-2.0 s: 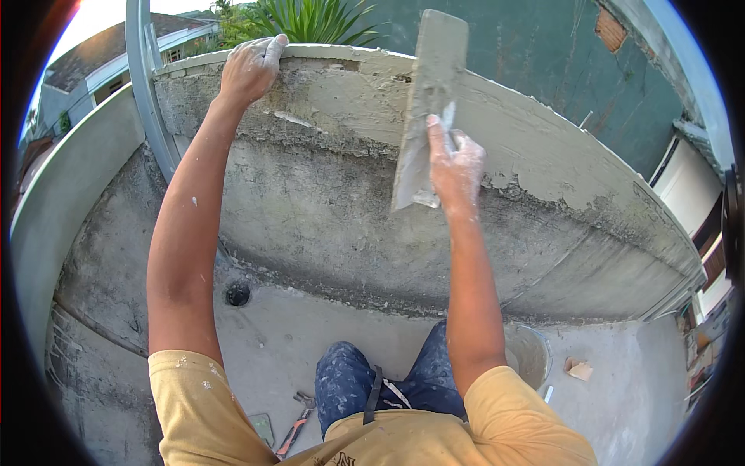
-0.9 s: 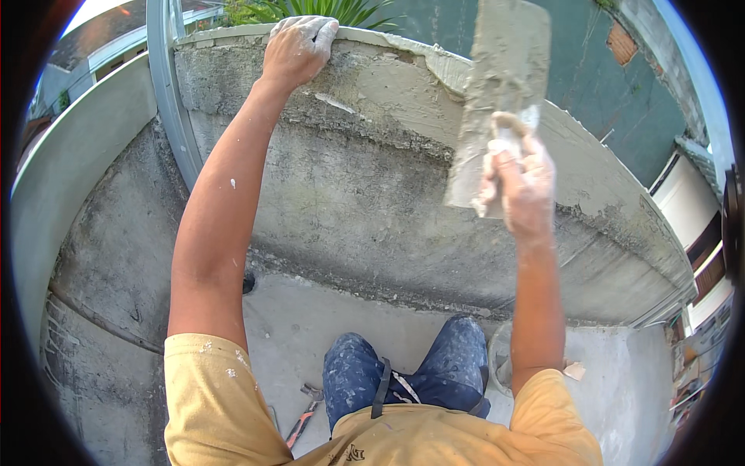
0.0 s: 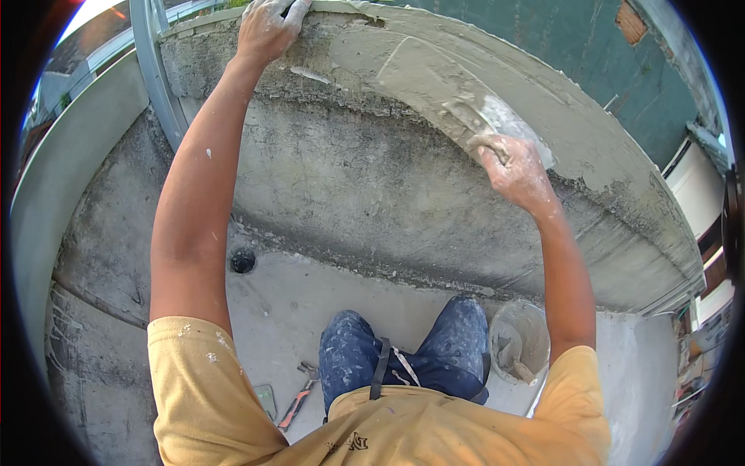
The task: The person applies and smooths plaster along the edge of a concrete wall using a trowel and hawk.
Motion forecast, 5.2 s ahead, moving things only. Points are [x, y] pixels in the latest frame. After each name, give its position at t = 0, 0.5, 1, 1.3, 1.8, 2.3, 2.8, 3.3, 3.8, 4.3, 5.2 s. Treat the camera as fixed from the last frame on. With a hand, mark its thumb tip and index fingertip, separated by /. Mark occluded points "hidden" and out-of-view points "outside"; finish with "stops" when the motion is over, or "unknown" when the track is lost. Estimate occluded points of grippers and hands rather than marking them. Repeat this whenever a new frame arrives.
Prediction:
rectangular plastering trowel: [463, 103] [442, 113] [406, 95] [443, 80] [573, 142] [569, 113] [570, 149] [534, 308] [516, 307] [510, 309] [399, 301]
left hand: outside outside/[309, 2] outside/[301, 2] outside outside outside [252, 3]/outside [523, 371]/[526, 360] [552, 455]/[580, 444] [544, 377]/[557, 371] [388, 303]/[397, 307]
right hand: [491, 147]/[477, 140] [462, 140]/[454, 134] [422, 116]/[411, 110] [430, 106]/[418, 103] [558, 168]/[554, 160] [563, 133]/[553, 127] [557, 164]/[553, 160] [531, 328]/[533, 324] [512, 331]/[515, 326] [506, 340]/[510, 326] [518, 370]/[519, 367]

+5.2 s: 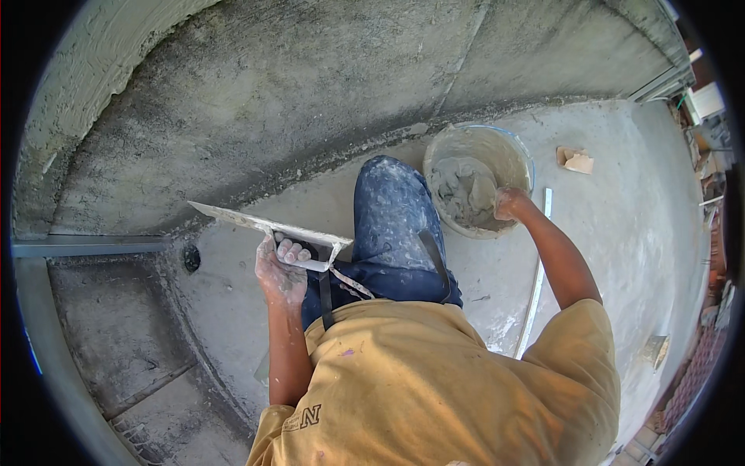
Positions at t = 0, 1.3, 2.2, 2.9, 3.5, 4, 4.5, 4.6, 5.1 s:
rectangular plastering trowel: [274, 228] [333, 226] [459, 200] [362, 174] [68, 159] hidden hidden hidden [64, 195]
pointed trowel with wooden handle: [487, 198] [479, 215] [493, 201] [507, 207] [483, 192] [480, 195] [481, 197] [483, 198] [474, 195]
left hand: [263, 240]/[275, 238] [313, 234]/[330, 229] [439, 181]/[459, 180] [295, 202]/[308, 174] [58, 174]/[70, 153] unknown
right hand: [502, 212]/[504, 206] [504, 220]/[511, 222] [487, 240]/[504, 222] [499, 237]/[509, 222] [485, 209]/[491, 203] [480, 209]/[491, 207] [480, 213]/[486, 209] [482, 214]/[490, 210] [475, 210]/[486, 212]

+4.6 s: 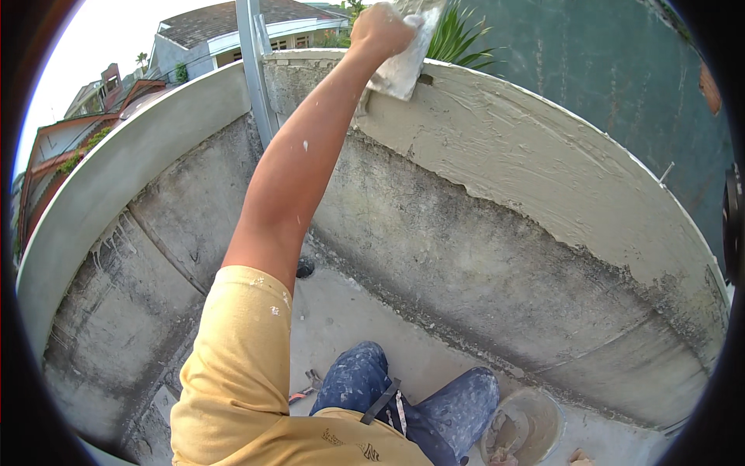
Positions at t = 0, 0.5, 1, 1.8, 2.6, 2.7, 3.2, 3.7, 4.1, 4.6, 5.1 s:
rectangular plastering trowel: [412, 41] [336, 137] [490, 135] [317, 93] [622, 232] [621, 228] [488, 217] [418, 138] [392, 126] [359, 103] [389, 111]
left hand: [410, 25]/[384, 28] [330, 129]/[338, 136] [467, 151]/[462, 143] [318, 97]/[320, 103] [607, 257]/[596, 240] [598, 258]/[589, 244] [488, 223]/[490, 227] [371, 281]/[367, 280] [303, 338]/[287, 336] [300, 356]/[287, 356] [302, 354]/[276, 337]
right hand: [497, 448]/[502, 451] [496, 443]/[499, 450] [498, 442]/[502, 448] [499, 445]/[503, 450] [497, 449]/[507, 451] [496, 450]/[505, 451] [500, 287]/[503, 253] [447, 172]/[454, 158] [410, 154]/[418, 140] [379, 125]/[389, 120] [389, 164]/[403, 156]

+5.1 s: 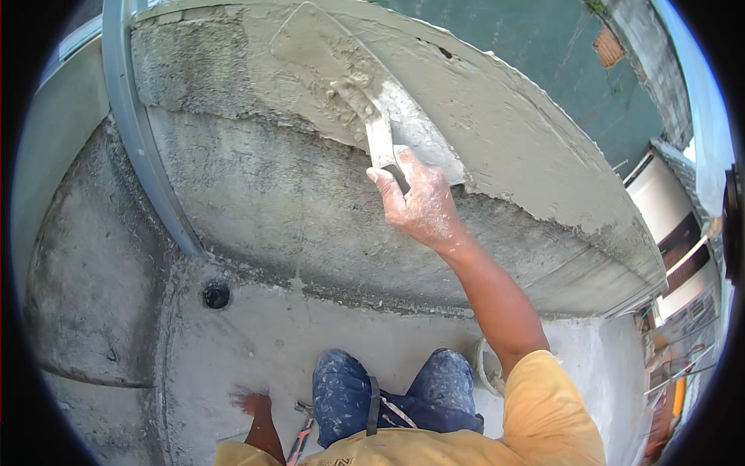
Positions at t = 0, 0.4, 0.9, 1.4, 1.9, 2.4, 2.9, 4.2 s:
rectangular plastering trowel: [367, 99] [614, 193] [431, 348] [385, 342] [375, 356] [433, 346] [478, 355] [225, 226]
pointed trowel with wooden handle: [498, 379] [498, 379] [498, 379] [488, 370] [492, 358] [493, 383] [524, 363] [536, 352]
left hand: [268, 388]/[233, 384] [260, 377]/[244, 369] [427, 352]/[426, 354] [393, 345]/[396, 343] [371, 358]/[378, 350] [425, 346]/[435, 350] [468, 349]/[477, 357] [197, 236]/[215, 202]
right hand: [380, 176]/[391, 160] [578, 230]/[578, 225] [442, 374]/[441, 367] [493, 389]/[496, 385] [497, 369]/[499, 363] [512, 394]/[506, 399] [518, 397]/[517, 396] [543, 362]/[546, 352]

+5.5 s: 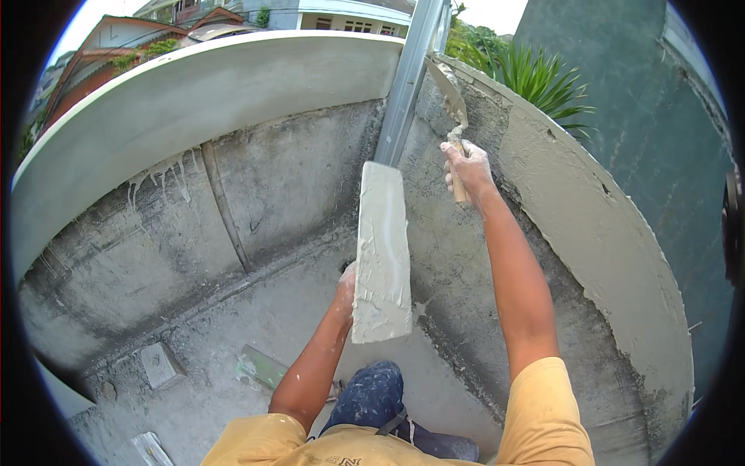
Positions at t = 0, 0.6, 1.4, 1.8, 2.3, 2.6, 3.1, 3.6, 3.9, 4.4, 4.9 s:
rectangular plastering trowel: [383, 254] [293, 355] [310, 351] [337, 339] [327, 346] [328, 344] [323, 352] [339, 339] [346, 316] [358, 304] [362, 278]
pointed trowel with wooden handle: [454, 111] [437, 110] [509, 159] [452, 104] [485, 128] [436, 94] [429, 90] [439, 110] [489, 171] [432, 350] [440, 200]
left hand: [365, 259]/[381, 254] [278, 360]/[290, 354] [293, 358]/[308, 356] [317, 345]/[331, 345] [311, 352]/[324, 354] [311, 350]/[323, 351] [307, 358]/[319, 358] [325, 346]/[337, 346] [329, 330]/[344, 328] [345, 317]/[358, 315] [343, 293]/[354, 288]
right hand: [442, 146]/[448, 151] [426, 140]/[432, 143] [479, 190]/[475, 194] [431, 130]/[431, 137] [456, 166]/[456, 170] [421, 121]/[417, 128] [414, 119]/[410, 126] [419, 142]/[416, 148] [478, 214]/[468, 212] [463, 380]/[448, 385] [437, 258]/[450, 242]

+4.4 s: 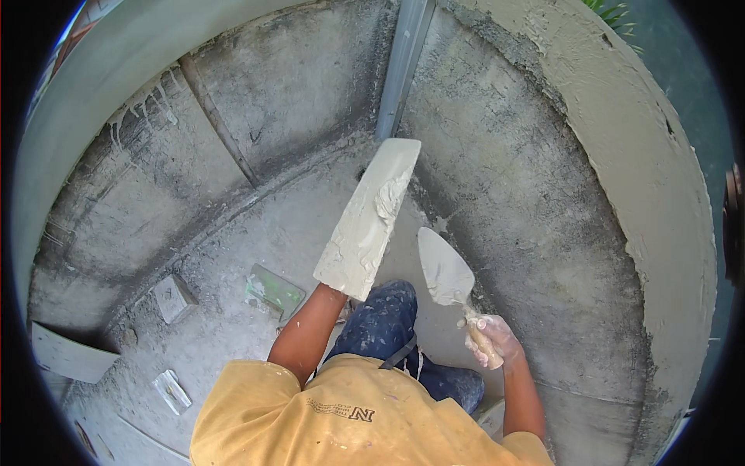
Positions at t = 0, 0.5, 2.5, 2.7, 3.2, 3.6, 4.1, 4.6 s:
rectangular plastering trowel: [370, 219] [372, 189] [367, 224] [388, 92] outside [537, 28] outside outside
pointed trowel with wooden handle: [449, 280] [470, 100] [537, 44] [533, 177] [478, 317] [487, 312] [482, 330] [462, 321]
left hand: [354, 234]/[370, 231] [349, 207]/[363, 201] [356, 228]/[370, 227] [375, 91]/[387, 92] outside [534, 25]/[521, 45] outside outside
right hand: [478, 322]/[461, 324] [462, 171]/[479, 152] [511, 78]/[506, 85] [503, 235]/[506, 226] [446, 355]/[464, 348] [465, 348]/[466, 351] [460, 360]/[462, 360] [445, 352]/[448, 351]

